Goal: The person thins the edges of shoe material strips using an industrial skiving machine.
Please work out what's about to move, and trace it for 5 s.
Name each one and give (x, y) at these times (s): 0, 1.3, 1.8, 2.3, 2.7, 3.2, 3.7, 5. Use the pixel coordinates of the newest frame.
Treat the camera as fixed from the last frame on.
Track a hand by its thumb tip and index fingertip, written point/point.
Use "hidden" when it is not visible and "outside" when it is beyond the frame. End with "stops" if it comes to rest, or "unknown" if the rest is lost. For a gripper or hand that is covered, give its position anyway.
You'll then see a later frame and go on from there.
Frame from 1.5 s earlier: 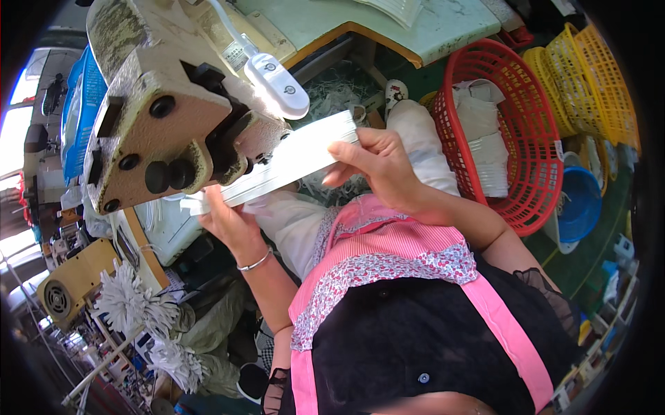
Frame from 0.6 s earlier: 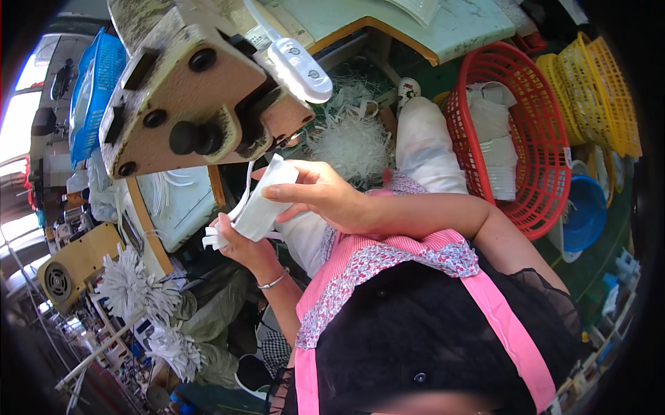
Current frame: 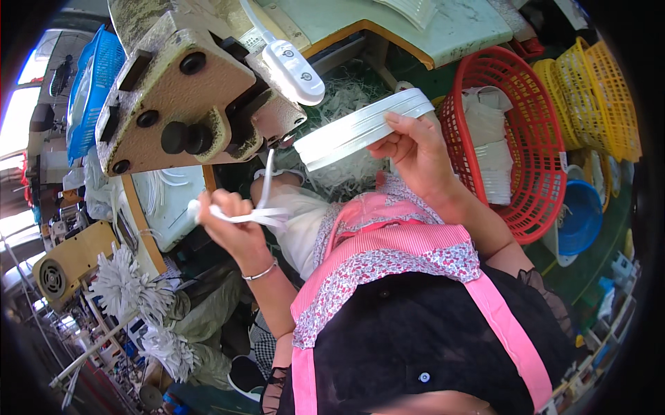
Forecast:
bundle of white strips: (364, 129) (359, 122) (347, 119) (331, 125) (305, 141) (251, 171) (240, 187) (355, 116)
left hand: (208, 195)/(220, 198) (286, 156)/(281, 152) (265, 165)/(263, 168) (248, 154)/(263, 157) (223, 164)/(235, 177) (194, 187)/(204, 192) (192, 206)/(207, 202) (292, 151)/(288, 148)
right hand: (395, 119)/(374, 116) (371, 128)/(360, 122) (344, 130)/(334, 123) (303, 148)/(301, 140) (334, 139)/(320, 143) (272, 163)/(266, 175) (247, 181)/(239, 183) (372, 115)/(360, 113)

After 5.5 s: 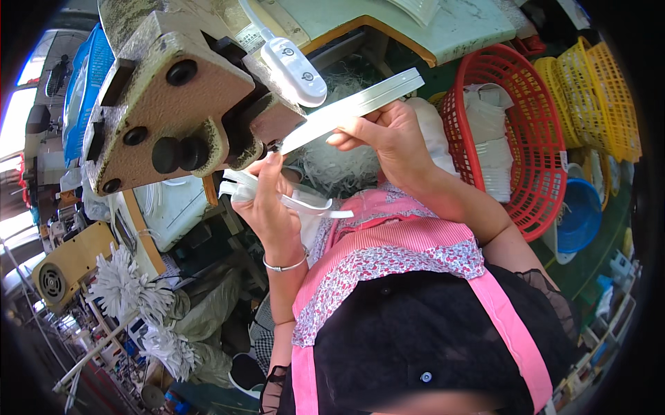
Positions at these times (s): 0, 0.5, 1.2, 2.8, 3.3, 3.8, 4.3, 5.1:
bundle of white strips: (351, 109) (324, 119) (311, 127) (352, 162) (377, 138) (376, 135) (381, 117) (345, 123)
white strip: hidden hidden hidden hidden hidden (373, 128) (367, 114) (324, 117)
left hand: (273, 158)/(275, 158) (242, 168)/(265, 161) (229, 167)/(225, 176) (310, 147)/(319, 137) (329, 175)/(323, 162) (315, 172)/(308, 153) (301, 153)/(303, 145) (267, 165)/(273, 160)
right hand: (346, 120)/(336, 114) (306, 141)/(301, 133) (362, 108)/(350, 114) (335, 176)/(321, 178) (346, 152)/(338, 143) (346, 154)/(337, 139) (347, 129)/(347, 118) (322, 132)/(315, 125)

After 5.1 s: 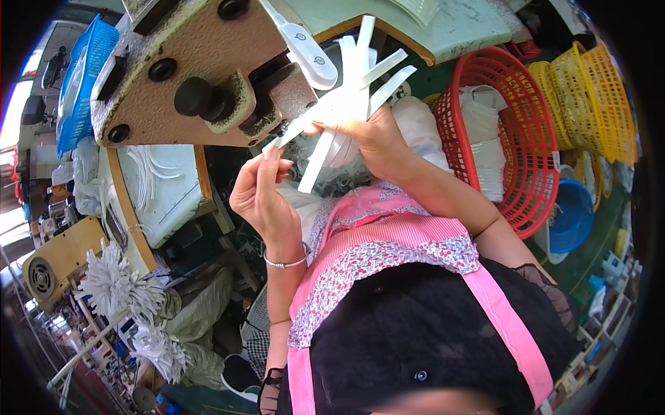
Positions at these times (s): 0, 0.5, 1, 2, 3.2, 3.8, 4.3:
bundle of white strips: (348, 112) (342, 110) (340, 111) (351, 111) (365, 126) (374, 100) (354, 94)
white strip: (327, 106) (310, 116) (306, 124) (273, 145) (263, 181) (273, 162) (256, 173)
white strip: hidden hidden hidden hidden (317, 148) (331, 113) (315, 110)
left hand: (268, 153)/(274, 148) (267, 156)/(269, 150) (280, 141)/(283, 144) (229, 176)/(234, 174) (298, 162)/(296, 158) (298, 138)/(302, 133) (281, 146)/(285, 140)
right hand: (325, 120)/(319, 113) (315, 126)/(310, 108) (309, 130)/(306, 118) (329, 119)/(320, 114) (344, 133)/(339, 125) (342, 107)/(340, 101) (320, 114)/(321, 108)

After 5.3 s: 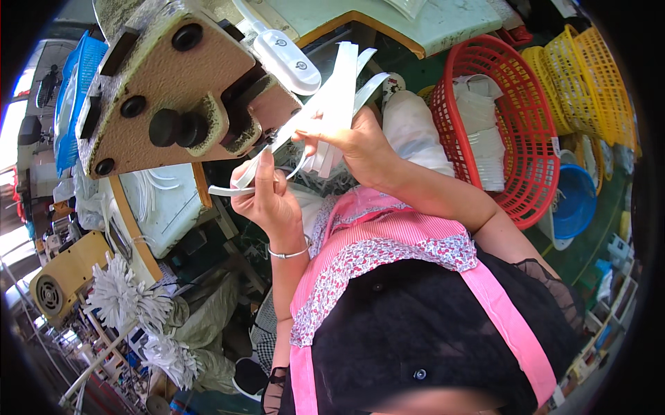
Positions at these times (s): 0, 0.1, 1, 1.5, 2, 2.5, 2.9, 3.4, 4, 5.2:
bundle of white strips: (338, 104) (337, 106) (354, 105) (339, 115) (322, 125) (341, 126) (355, 109) (349, 114) (361, 114) (361, 118)
white strip: (244, 191) (242, 193) (234, 202) (222, 215) (219, 239) (204, 225) (258, 190) (296, 194) (252, 186) (246, 179)
white strip: (288, 130) (286, 133) (287, 130) (267, 151) (245, 178) (199, 220) (262, 175) (297, 179) (258, 171) (252, 168)
white strip: hidden hidden hidden hidden hidden hidden hidden hidden (325, 118) (339, 119)
left hand: (265, 158)/(261, 163) (262, 160)/(259, 166) (250, 168)/(253, 178) (225, 181)/(232, 199) (205, 218)/(215, 228) (208, 209)/(210, 194) (298, 164)/(295, 162) (336, 164)/(322, 162) (294, 152)/(296, 150) (285, 147)/(281, 145)
right hand: (305, 129)/(303, 124) (306, 129)/(304, 124) (327, 113)/(325, 109) (311, 127)/(306, 128) (287, 142)/(285, 140) (312, 124)/(305, 129) (329, 123)/(323, 116) (328, 112)/(326, 110) (332, 127)/(324, 122) (327, 132)/(320, 126)

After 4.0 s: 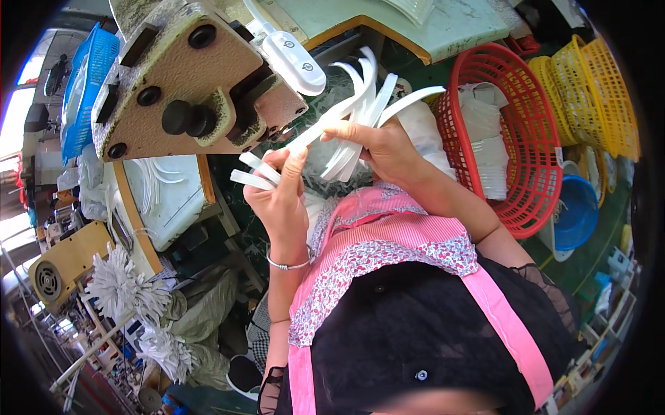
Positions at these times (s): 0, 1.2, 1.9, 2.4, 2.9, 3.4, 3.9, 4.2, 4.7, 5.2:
bundle of white strips: (366, 116) (365, 120) (348, 107) (336, 117) (342, 116) (345, 118) (340, 120) (326, 129) (345, 135) (359, 127)
white strip: (257, 182) (251, 175) (232, 197) (236, 189) (237, 192) (222, 210) (207, 229) (204, 244) (233, 221) (268, 185)
white strip: (263, 168) (257, 164) (233, 184) (235, 174) (233, 176) (216, 194) (201, 216) (198, 233) (236, 216) (273, 172)
white strip: (330, 119) (344, 120) (307, 117) (287, 139) (292, 131) (282, 142) (265, 158) (250, 173) (240, 211) (276, 164)
left hand: (298, 151)/(300, 149) (290, 146)/(287, 143) (267, 159)/(267, 160) (264, 167)/(258, 162) (270, 152)/(268, 158) (248, 172)/(249, 179) (220, 193)/(228, 204) (211, 210)/(220, 219) (190, 209)/(208, 208) (311, 168)/(307, 160)
right hand: (336, 128)/(329, 123) (331, 133)/(325, 126) (323, 113)/(316, 110) (302, 134)/(298, 127) (315, 130)/(311, 119) (323, 121)/(315, 115) (315, 127)/(306, 117) (292, 145)/(291, 131) (321, 136)/(315, 133) (352, 99)/(344, 111)

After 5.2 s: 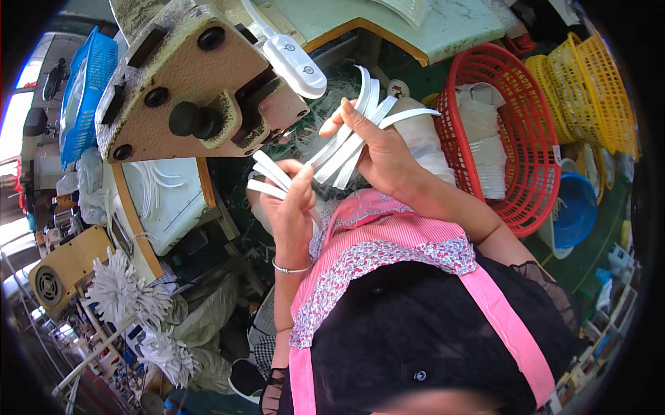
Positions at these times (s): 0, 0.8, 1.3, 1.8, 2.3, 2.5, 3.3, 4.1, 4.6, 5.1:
bundle of white strips: (356, 130) (367, 131) (367, 143) (363, 115) (348, 109) (338, 116) (349, 114) (375, 110) (365, 109) (375, 107)
white strip: (268, 189) (255, 184) (247, 186) (247, 182) (230, 212) (217, 222) (233, 202) (247, 193) (239, 199) (245, 191)
white strip: (272, 176) (256, 169) (246, 171) (250, 167) (226, 198) (214, 210) (226, 186) (248, 177) (237, 185) (241, 176)
white strip: (275, 168) (262, 163) (253, 166) (257, 162) (225, 190) (212, 203) (224, 179) (243, 166) (230, 174) (236, 165)
white strip: (338, 140) (341, 123) (343, 144) (331, 109) (302, 124) (288, 140) (291, 134) (291, 139) (284, 142) (291, 136)
left hand: (310, 172)/(306, 164) (288, 148)/(292, 143) (279, 153)/(279, 148) (284, 148)/(281, 147) (258, 170)/(262, 167) (240, 184)/(244, 175) (265, 161)/(262, 165) (283, 154)/(278, 160) (270, 156)/(266, 163) (284, 150)/(280, 149)
right hand: (349, 102)/(342, 114) (337, 131)/(329, 131) (329, 151)/(322, 152) (330, 118)/(323, 120) (315, 119)/(310, 123) (303, 133)/(298, 135) (313, 123)/(308, 124) (349, 107)/(340, 107) (337, 111)/(339, 107) (348, 109)/(349, 102)

